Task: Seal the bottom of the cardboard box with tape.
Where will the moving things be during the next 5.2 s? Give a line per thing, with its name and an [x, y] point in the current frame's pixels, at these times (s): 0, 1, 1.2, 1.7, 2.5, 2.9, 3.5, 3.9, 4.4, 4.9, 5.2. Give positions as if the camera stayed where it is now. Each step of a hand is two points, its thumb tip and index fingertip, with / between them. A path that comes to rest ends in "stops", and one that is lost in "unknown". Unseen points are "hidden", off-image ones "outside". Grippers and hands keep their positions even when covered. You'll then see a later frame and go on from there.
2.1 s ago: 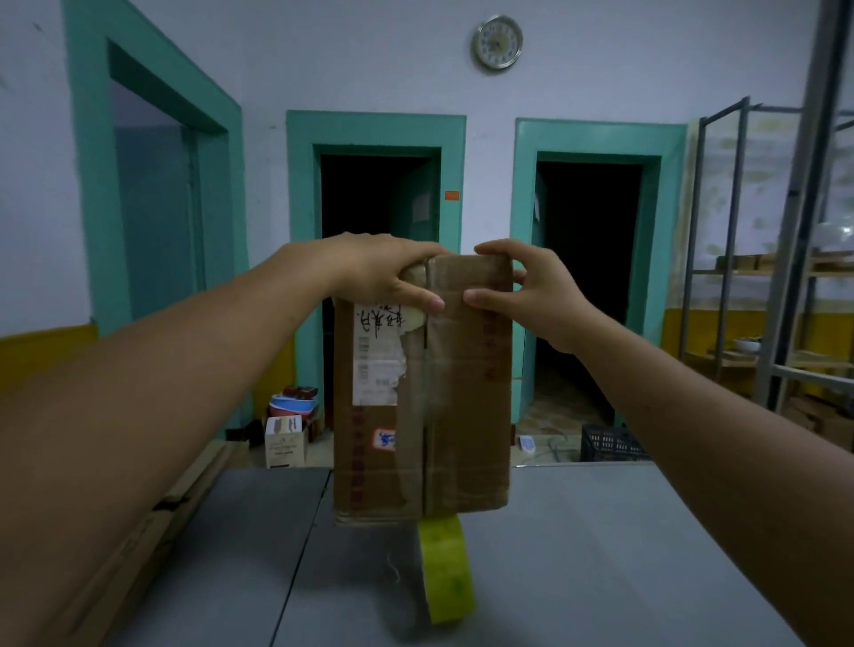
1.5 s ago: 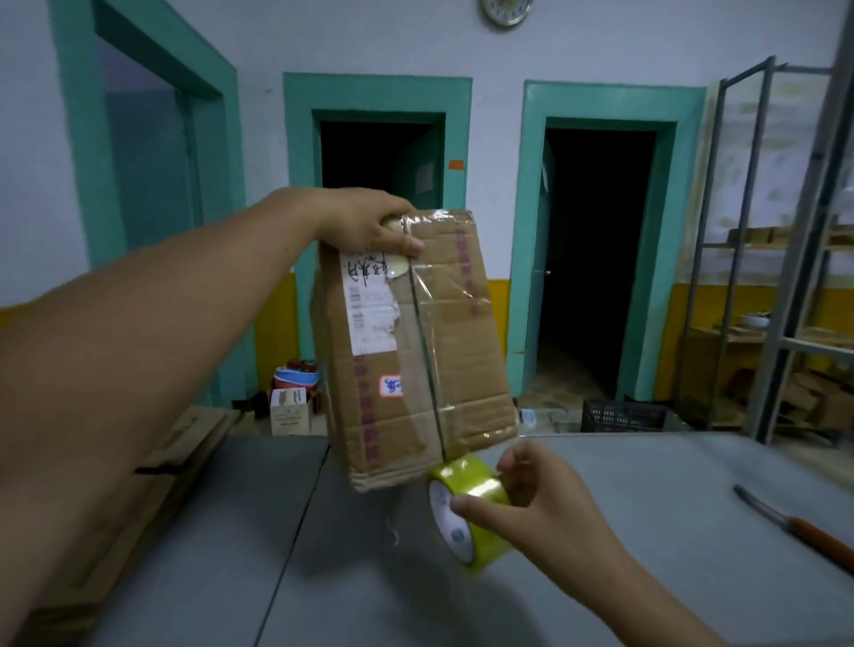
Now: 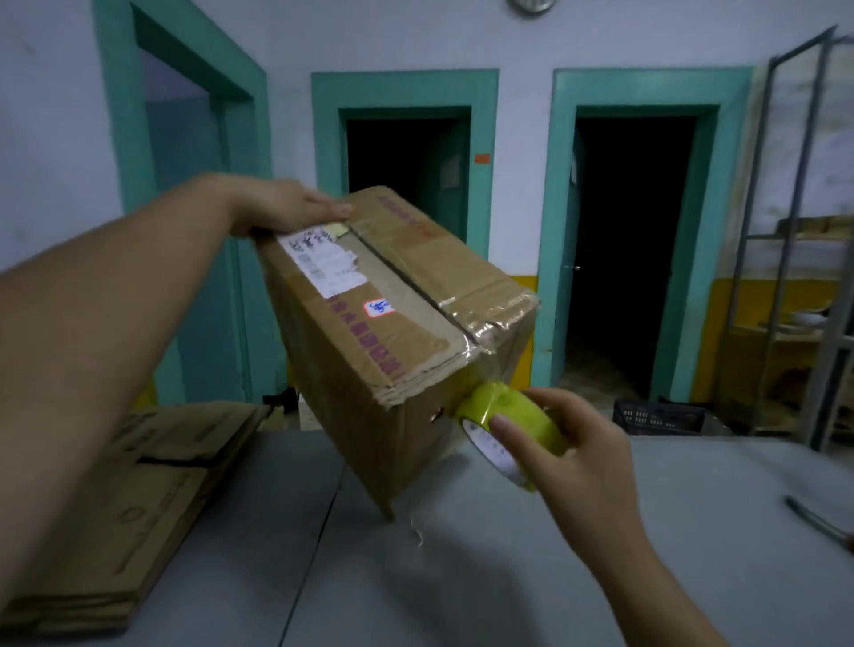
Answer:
brown cardboard box: [390, 340] [351, 432] [356, 453] [421, 433] [421, 433] [421, 433] [421, 433] [421, 433] [421, 433] [421, 433] [420, 444]
yellow-green tape roll: [512, 435] [481, 415] [518, 463] [536, 454] [545, 454] [633, 458] [618, 451] [620, 448] [634, 434] [647, 451] [668, 491]
curved knife with orange handle: [821, 524] [821, 524] [821, 524] [821, 524] [821, 524] outside [697, 547] [651, 522] [620, 551] [625, 563] [625, 563]
left hand: [357, 209]/[347, 227] [379, 345]/[398, 328] [448, 420]/[452, 372] [542, 404]/[535, 396] [543, 460]/[515, 446] [629, 459]/[604, 445] [621, 453]/[596, 440] [625, 452]/[597, 433] [632, 445]/[617, 424] [661, 424]/[623, 400] [586, 437]/[552, 364]
right hand: [498, 427]/[512, 397] [452, 433]/[476, 394] [495, 482]/[512, 445] [530, 487]/[551, 465] [743, 501]/[769, 482] outside [679, 560]/[664, 541] [651, 532]/[635, 538] [605, 557]/[636, 546] [620, 472]/[644, 422] [639, 511]/[665, 473]

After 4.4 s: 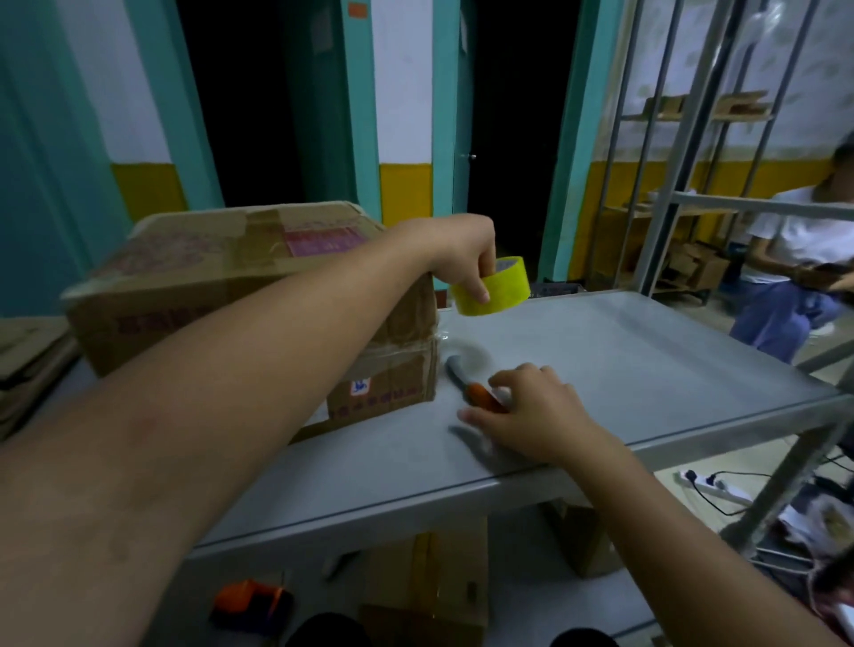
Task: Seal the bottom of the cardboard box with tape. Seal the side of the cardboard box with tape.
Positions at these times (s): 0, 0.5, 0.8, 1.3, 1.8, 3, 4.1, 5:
brown cardboard box: [260, 313] [260, 313] [266, 323] [239, 327] [224, 329] [222, 328] [224, 323] [210, 306]
yellow-green tape roll: [490, 287] [498, 299] [521, 337] [518, 352] [518, 352] [518, 352] [518, 352] [409, 393]
left hand: [489, 298]/[478, 283] [510, 271]/[479, 255] [436, 288]/[404, 219] [346, 290]/[345, 223] [322, 298]/[330, 231] [324, 302]/[331, 231] [262, 292]/[257, 234] [392, 379]/[404, 320]
right hand: [463, 399]/[493, 386] [479, 326]/[502, 277] [499, 359]/[521, 323] [363, 361]/[376, 321] [352, 338]/[361, 328] [354, 334]/[357, 334] [456, 321]/[470, 323] [444, 404]/[429, 397]

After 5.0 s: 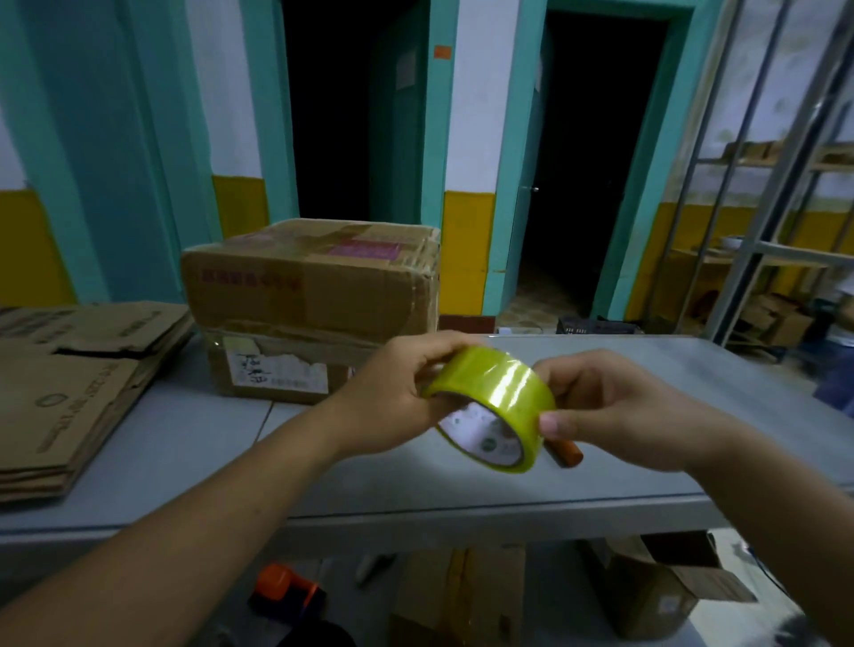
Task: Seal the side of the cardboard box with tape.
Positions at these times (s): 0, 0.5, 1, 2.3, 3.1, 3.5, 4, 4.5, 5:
yellow-green tape roll: [490, 408] [456, 429] [468, 445] [435, 465] [416, 458] [413, 459] [418, 451] stops
left hand: [478, 393]/[493, 341] [445, 388]/[465, 376] [472, 417]/[482, 404] [451, 430]/[452, 413] [441, 428]/[432, 424] [432, 419]/[441, 420] unknown
right hand: [533, 421]/[516, 413] [482, 381]/[464, 372] [486, 345]/[476, 355] [434, 232]/[438, 241] [423, 247]/[426, 253] [419, 259]/[446, 239] [402, 279]/[399, 264] [403, 294]/[402, 253] [390, 310]/[383, 247]

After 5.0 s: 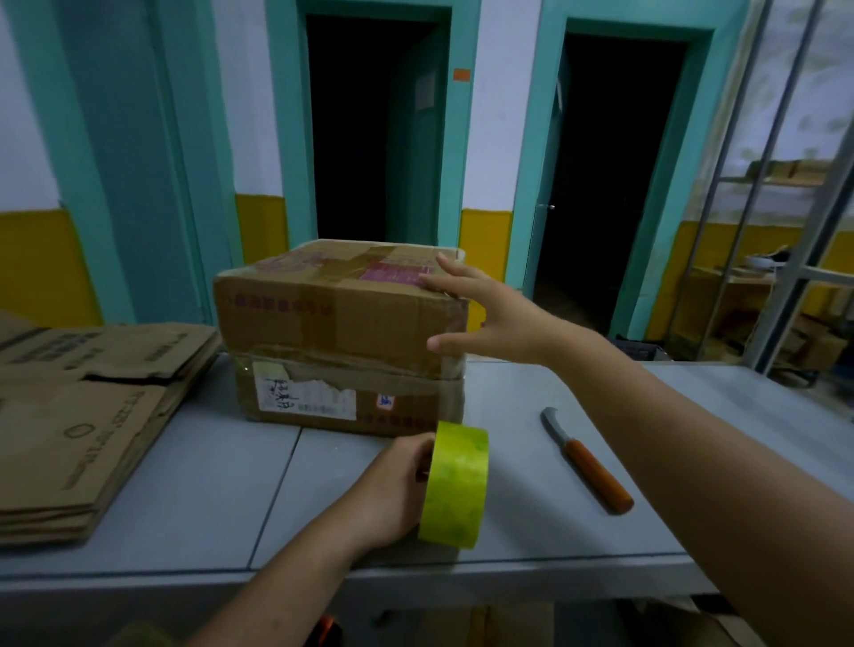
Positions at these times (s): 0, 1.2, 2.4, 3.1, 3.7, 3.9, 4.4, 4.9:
brown cardboard box: [344, 336] [329, 324] [326, 287] [322, 282] [329, 243] [322, 278] [336, 282] [339, 282]
yellow-green tape roll: [454, 484] [448, 464] [446, 476] [440, 472] [461, 419] [465, 377] [478, 363] [454, 362]
left hand: [473, 475]/[475, 462] [462, 464]/[465, 464] [466, 445]/[465, 421] [454, 416]/[465, 429] [448, 356]/[458, 350] [445, 326]/[457, 319] [476, 330]/[424, 268] [452, 318]/[477, 190]
right hand: [428, 340]/[419, 274] [416, 265]/[414, 235] [433, 201]/[432, 196] [433, 194]/[430, 191] [455, 124]/[467, 138] [460, 145]/[474, 168] [489, 141]/[474, 178] [492, 135]/[466, 177]

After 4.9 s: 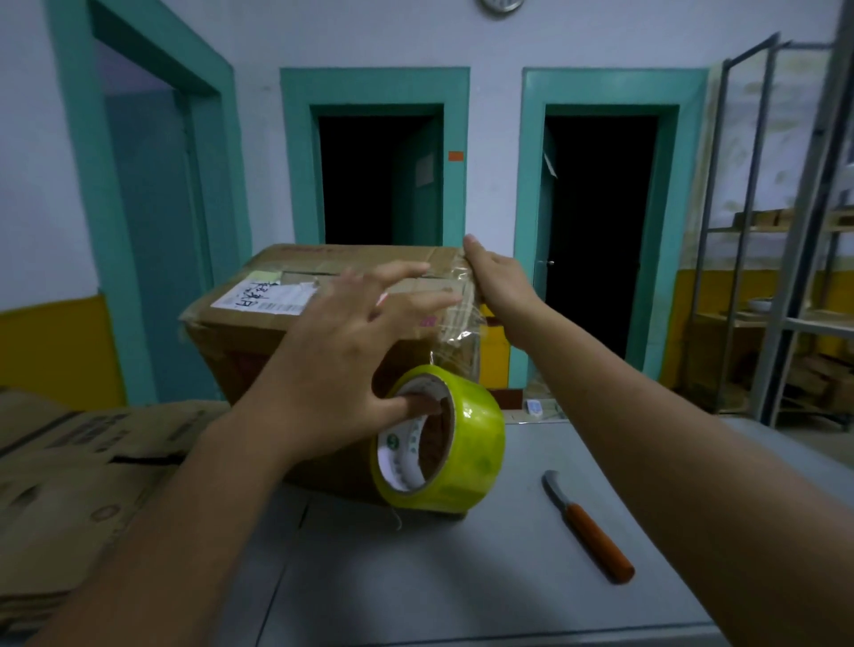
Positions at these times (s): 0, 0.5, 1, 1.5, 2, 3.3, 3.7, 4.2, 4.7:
brown cardboard box: [340, 367] [365, 383] [368, 390] [366, 389] [373, 382] [396, 393] [395, 397] [399, 402] [402, 406]
yellow-green tape roll: [438, 440] [462, 374] [446, 401] [438, 401] [439, 410] [482, 414] [476, 412] [479, 422] [472, 424]
curved knife with orange handle: [587, 527] [587, 527] [587, 527] [587, 527] [573, 514] [542, 384] [510, 379] [521, 385] [511, 384]
left hand: [434, 401]/[449, 293] [467, 352]/[481, 271] [469, 351]/[488, 272] [465, 357]/[477, 274] [451, 375]/[474, 304] [447, 446]/[436, 455] [458, 461]/[460, 454] [437, 387]/[439, 375] [481, 400]/[475, 332]
right hand: [468, 235]/[450, 267] [530, 344]/[469, 387] [446, 397]/[436, 406] [444, 383]/[433, 407] [556, 549]/[595, 529] [545, 388]/[527, 395] [514, 382]/[487, 389] [481, 400]/[496, 410] [470, 405]/[487, 411]

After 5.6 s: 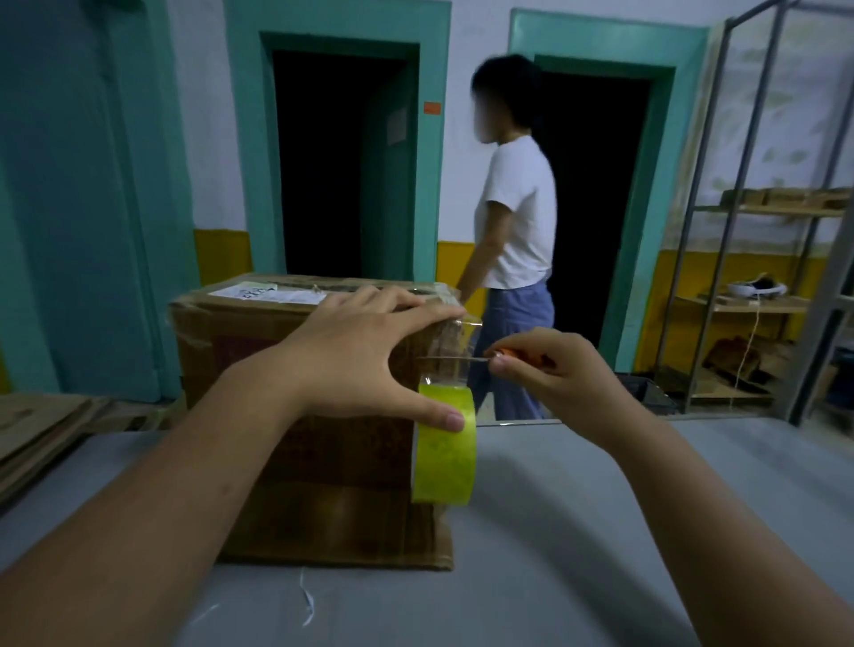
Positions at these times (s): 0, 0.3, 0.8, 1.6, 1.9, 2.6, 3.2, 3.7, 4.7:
brown cardboard box: [320, 420] [326, 421] [323, 424] [320, 425] [319, 425] [320, 415] [356, 410] [408, 394] [434, 420]
yellow-green tape roll: [444, 444] [448, 441] [445, 447] [418, 493] [409, 498] stops
curved knife with orange handle: [496, 359] [503, 367] [499, 376] [478, 404] [543, 418] [565, 516] stops
left hand: [463, 416]/[468, 297] [463, 415]/[467, 297] [463, 422]/[465, 301] [447, 444]/[464, 302] [455, 434]/[463, 302] [446, 339]/[460, 304] [441, 355]/[459, 317] [430, 351]/[446, 333] [356, 334]/[360, 321]
right hand: [495, 361]/[485, 359] [502, 369]/[494, 365] [500, 368]/[491, 360] [483, 391]/[472, 386] [540, 423]/[536, 416] [517, 380]/[517, 394] [510, 356]/[507, 337] [498, 380]/[516, 306] [525, 391]/[531, 387]

